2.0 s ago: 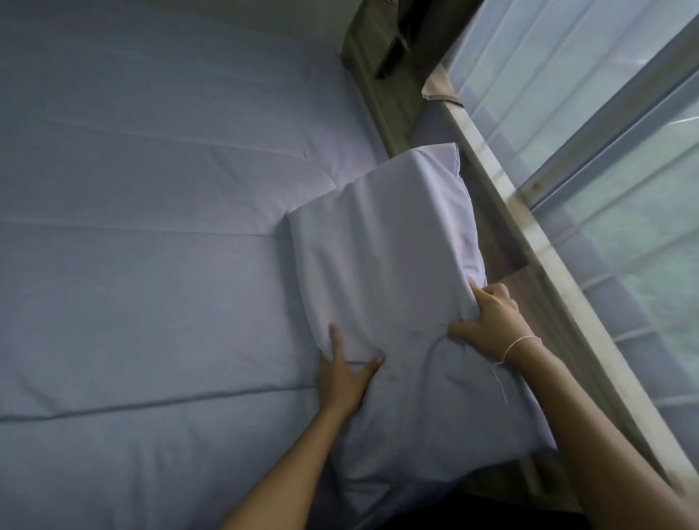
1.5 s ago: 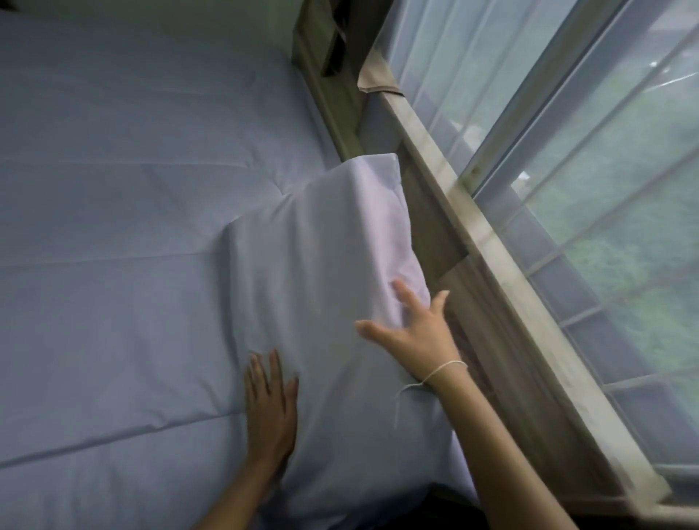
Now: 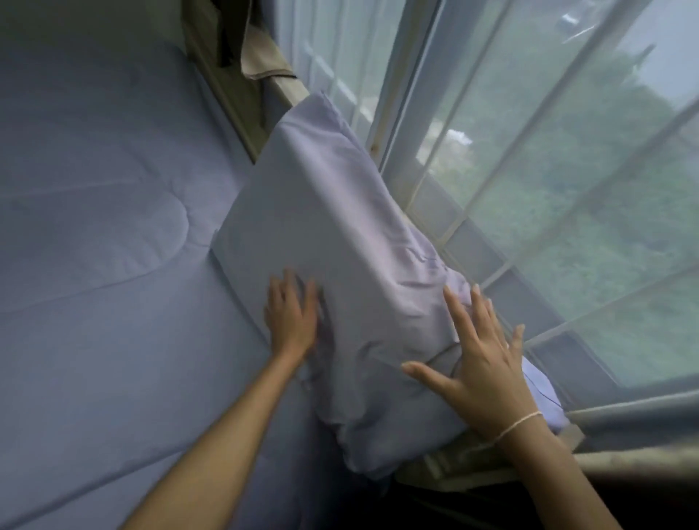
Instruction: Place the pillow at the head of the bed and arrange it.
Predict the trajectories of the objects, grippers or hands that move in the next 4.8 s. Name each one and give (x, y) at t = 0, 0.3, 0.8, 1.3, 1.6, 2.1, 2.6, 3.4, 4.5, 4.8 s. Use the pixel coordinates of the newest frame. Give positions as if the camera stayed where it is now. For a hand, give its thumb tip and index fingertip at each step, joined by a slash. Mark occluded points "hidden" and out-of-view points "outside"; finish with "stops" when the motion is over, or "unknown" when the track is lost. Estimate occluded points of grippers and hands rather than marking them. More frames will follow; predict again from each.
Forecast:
lavender pillow: (360, 295) (384, 295) (401, 295) (359, 302) (365, 305) (363, 300) (374, 303) (376, 310) (354, 311) (350, 307)
left hand: (312, 282)/(286, 273) (341, 149)/(299, 142) (331, 146)/(325, 152) (401, 476)/(382, 454) (394, 497)/(400, 483) (257, 341)/(257, 341) (261, 311)/(249, 320) (316, 278)/(294, 259) (297, 340)/(282, 319) (341, 456)/(328, 402)
right hand: (407, 364)/(451, 283) (465, 417)/(489, 327) (534, 451)/(531, 378) (577, 485)/(563, 439) (544, 525)/(574, 438) (357, 519)/(368, 511) (399, 523)/outside (449, 472)/(446, 459) (438, 350)/(455, 301) (430, 341)/(457, 290)

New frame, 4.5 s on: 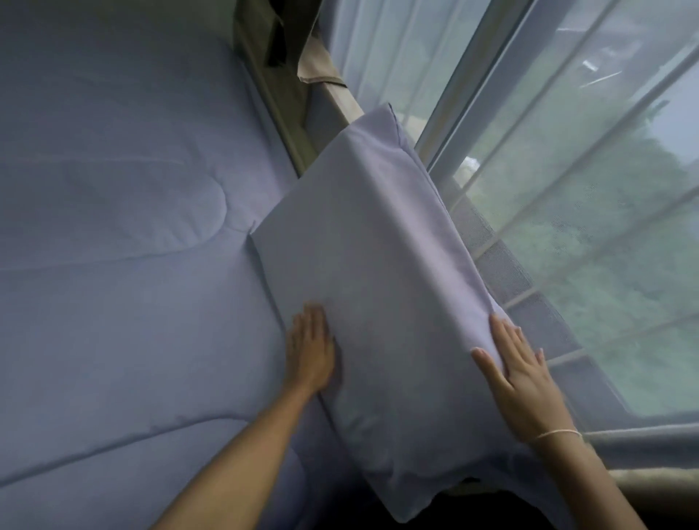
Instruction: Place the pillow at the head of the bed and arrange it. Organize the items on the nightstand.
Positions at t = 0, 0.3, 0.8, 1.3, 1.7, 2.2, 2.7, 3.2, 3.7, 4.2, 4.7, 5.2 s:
lavender pillow: (393, 311) (385, 307) (390, 298) outside stops
left hand: (329, 332)/(313, 311) (356, 450)/(347, 397) (324, 469)/(321, 437) outside/(280, 493) outside outside outside outside outside outside outside outside
right hand: (477, 355)/(492, 313) (471, 346)/(498, 302) (449, 394)/(466, 334) outside outside outside outside outside outside outside outside outside

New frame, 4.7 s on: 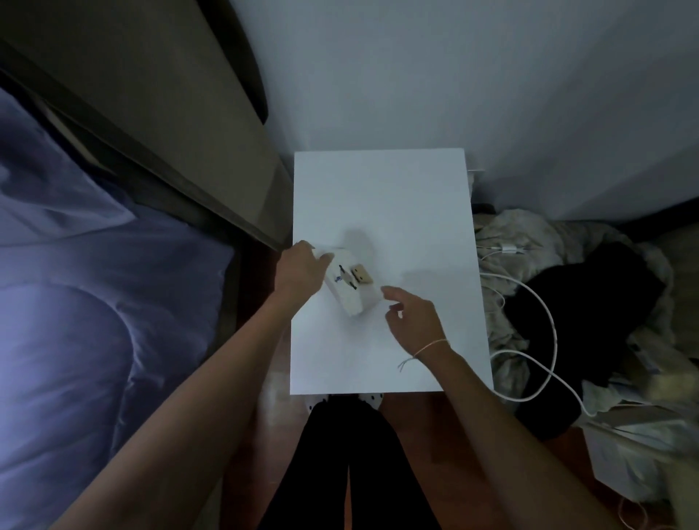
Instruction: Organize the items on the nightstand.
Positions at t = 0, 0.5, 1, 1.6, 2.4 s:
small white picture frame with stand: (344, 281) (337, 277) (352, 272) (391, 246) (379, 194)
left hand: (332, 251)/(315, 259) (318, 239)/(312, 238) (339, 231)/(335, 227) (370, 189)/(378, 224) (358, 213)/(350, 175)
right hand: (392, 313)/(382, 290) (352, 271)/(363, 271) (367, 267)/(379, 253) (407, 274)/(409, 253) (396, 223)/(414, 191)

